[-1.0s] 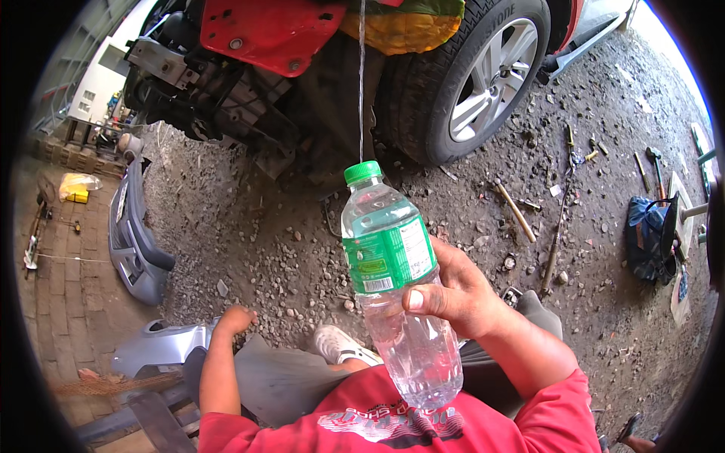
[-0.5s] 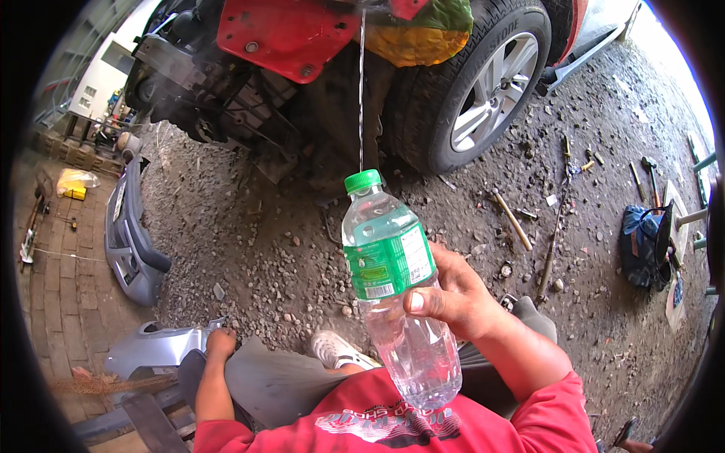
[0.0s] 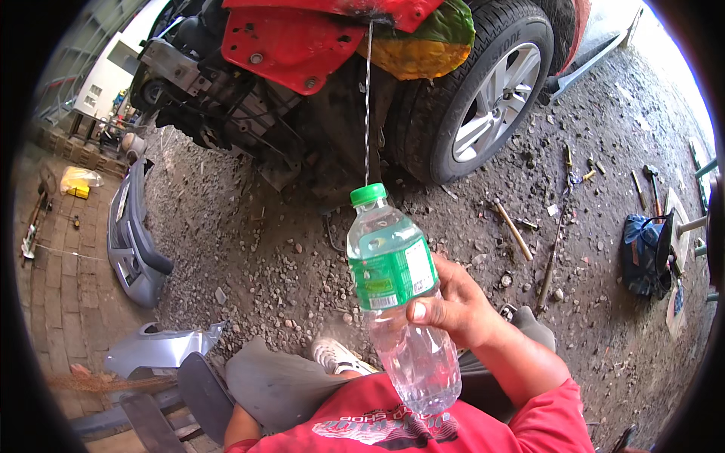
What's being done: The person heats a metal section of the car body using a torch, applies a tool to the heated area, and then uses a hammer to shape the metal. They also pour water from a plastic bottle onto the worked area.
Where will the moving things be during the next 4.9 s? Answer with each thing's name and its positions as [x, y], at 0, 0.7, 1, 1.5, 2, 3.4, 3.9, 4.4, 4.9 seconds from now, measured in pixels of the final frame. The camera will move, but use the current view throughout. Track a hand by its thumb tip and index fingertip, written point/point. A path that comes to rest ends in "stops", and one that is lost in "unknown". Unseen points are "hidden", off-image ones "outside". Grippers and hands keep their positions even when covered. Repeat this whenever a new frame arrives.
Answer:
clear plastic water bottle with green cap and label: [402, 301] [380, 328] [405, 268] [472, 236] [480, 254] [499, 255] [499, 255] [499, 255] hidden
left hand: [238, 356]/[237, 363] [283, 270]/[276, 274] [307, 279]/[289, 265] [343, 333]/[334, 314] [353, 332]/[347, 315] [354, 386]/[359, 374] unknown
right hand: [408, 313]/[382, 263] [404, 300]/[392, 249] [430, 248]/[445, 202] [477, 238]/[502, 215] [485, 264]/[507, 241] [412, 390]/[422, 383] outside [673, 390]/[664, 384] unknown

